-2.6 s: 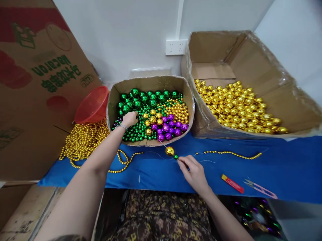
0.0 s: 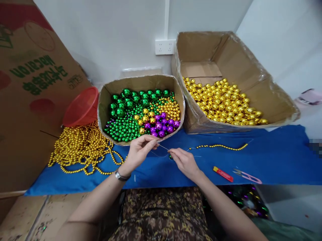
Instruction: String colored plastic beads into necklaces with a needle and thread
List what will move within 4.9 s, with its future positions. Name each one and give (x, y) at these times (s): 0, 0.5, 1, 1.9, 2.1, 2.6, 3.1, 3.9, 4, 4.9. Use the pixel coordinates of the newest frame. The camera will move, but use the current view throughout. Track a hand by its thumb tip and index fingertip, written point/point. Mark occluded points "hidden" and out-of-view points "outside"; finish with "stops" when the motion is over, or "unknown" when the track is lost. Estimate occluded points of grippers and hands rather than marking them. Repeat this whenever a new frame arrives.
long needle with thread: (163, 147) (184, 141) (177, 137) (159, 146) (159, 146) (165, 149) (166, 151) stops
large green bead: hidden hidden hidden (143, 128) (144, 129) (154, 139) (155, 144) stops
left hand: (155, 140)/(158, 141) (163, 128)/(165, 124) (129, 112)/(126, 107) (141, 126)/(140, 125) (141, 127)/(141, 125) (154, 141)/(152, 131) (158, 151)/(152, 136) stops
right hand: (172, 153)/(167, 150) (183, 145)/(177, 139) (180, 149)/(174, 145) (172, 160)/(165, 154) (171, 160)/(165, 154) (172, 159)/(166, 153) (173, 159)/(168, 155) stops

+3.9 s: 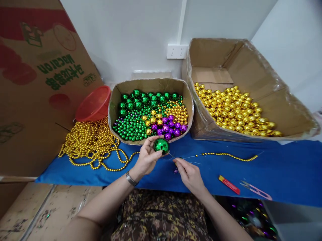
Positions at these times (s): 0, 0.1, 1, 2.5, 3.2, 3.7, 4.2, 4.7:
large green bead: (161, 147) (161, 147) (162, 147) (150, 142) (157, 155) (149, 138) (156, 142) (160, 149)
left hand: (163, 152)/(159, 138) (163, 152)/(159, 138) (164, 153)/(159, 139) (156, 151)/(150, 133) (159, 162)/(168, 147) (143, 133)/(148, 131) (151, 142)/(152, 133) (158, 154)/(158, 139)
right hand: (178, 163)/(172, 160) (178, 163)/(172, 159) (178, 164)/(172, 159) (185, 160)/(178, 155) (185, 151)/(179, 150) (182, 165)/(175, 160) (179, 164)/(172, 160) (178, 164)/(172, 161)

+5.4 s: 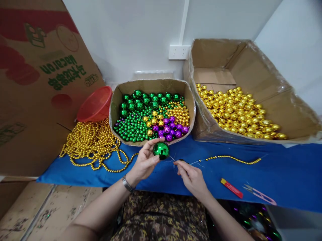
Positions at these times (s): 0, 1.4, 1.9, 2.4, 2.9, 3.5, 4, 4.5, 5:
long needle with thread: (172, 158) (176, 143) (186, 142) (171, 145) (166, 148) (175, 162) (174, 156) (171, 151) (289, 156)
large green bead: (161, 151) (181, 153) (191, 151) (177, 154) (172, 156) (171, 157) (172, 163) (175, 157) (177, 152)
small gold bead: hidden hidden hidden (162, 133) (159, 137) (164, 148) (167, 152) (170, 156) (173, 159)
left hand: (160, 156)/(159, 140) (175, 120)/(176, 118) (181, 117)/(183, 115) (161, 132)/(163, 131) (159, 135)/(160, 135) (164, 149)/(163, 145) (170, 157)/(173, 156) (178, 170)/(178, 167) (168, 160)/(177, 152)
right hand: (179, 166)/(173, 162) (187, 161)/(183, 161) (197, 161)/(192, 160) (186, 164)/(181, 162) (182, 166)/(177, 164) (178, 169)/(175, 168) (177, 164)/(173, 157) (179, 158)/(173, 159) (265, 170)/(254, 168)

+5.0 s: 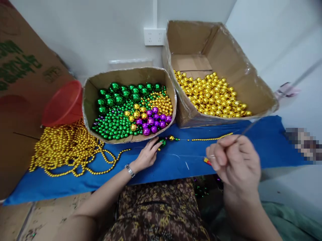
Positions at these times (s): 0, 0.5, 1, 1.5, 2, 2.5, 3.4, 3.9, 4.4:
long needle with thread: (248, 129) (178, 130) (180, 127) (177, 132) (161, 139) (158, 142) (158, 146) (159, 147) (156, 142)
large purple bead: hidden hidden hidden hidden (144, 126) (146, 131) (146, 138) (147, 141) (161, 146)
left hand: (155, 151)/(162, 142) (138, 129)/(138, 125) (136, 126)/(134, 123) (140, 128)/(139, 125) (141, 125)/(144, 120) (144, 131)/(145, 124) (147, 141)/(147, 131) (150, 145)/(149, 134) (126, 128)/(127, 127)
right hand: (231, 146)/(222, 145) (180, 147)/(174, 143) (184, 147)/(178, 142) (181, 147)/(175, 143) (174, 153)/(168, 149) (170, 153)/(164, 150) stops

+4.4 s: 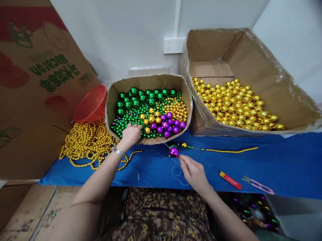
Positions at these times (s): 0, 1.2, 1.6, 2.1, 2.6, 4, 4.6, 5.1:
long needle with thread: (169, 147) (165, 147) (163, 150) (170, 148) (164, 141) (167, 150) (173, 149) (173, 149)
small green bead: hidden (153, 137) (152, 141) (167, 145) (167, 145) (166, 149) (174, 149) (173, 150)
large gold bead: hidden hidden hidden (146, 119) (152, 129) (160, 144) (169, 142) (168, 143)
left hand: (140, 130)/(141, 129) (152, 135)/(156, 133) (152, 136)/(157, 139) (150, 124)/(150, 118) (149, 127)/(152, 122) (163, 149)/(160, 137) (129, 119)/(125, 121) (126, 116)/(121, 118)
right hand: (182, 160)/(177, 156) (180, 161)/(174, 156) (180, 162)/(175, 159) (180, 160)/(175, 155) (180, 160)/(174, 155) (179, 160)/(175, 156) (181, 160)/(178, 150) (182, 161)/(179, 150)

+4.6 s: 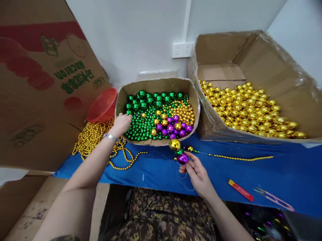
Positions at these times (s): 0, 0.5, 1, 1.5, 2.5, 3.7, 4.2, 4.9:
long needle with thread: (179, 151) (178, 152) (172, 149) (171, 150) (179, 170) outside (289, 159) (252, 151)
large purple bead: (183, 159) (182, 159) (179, 158) (179, 159) (183, 173) hidden (175, 146) (175, 146)
small green bead: (179, 152) (178, 152) (174, 152) (174, 153) (179, 170) hidden hidden hidden
large gold bead: (175, 145) (173, 145) (168, 145) (166, 146) (175, 167) hidden hidden hidden
small purple bead: hidden hidden (157, 132) (158, 135) (171, 165) hidden hidden hidden
left hand: (136, 120)/(133, 122) (133, 117)/(129, 119) (157, 131)/(158, 129) (158, 134)/(157, 131) (170, 162)/(171, 162) (182, 170)/(184, 172) (165, 156)/(169, 154) (158, 137)/(159, 132)
right hand: (186, 163)/(184, 152) (188, 164)/(184, 153) (186, 163)/(182, 153) (186, 164)/(182, 154) (190, 177)/(182, 163) outside unknown

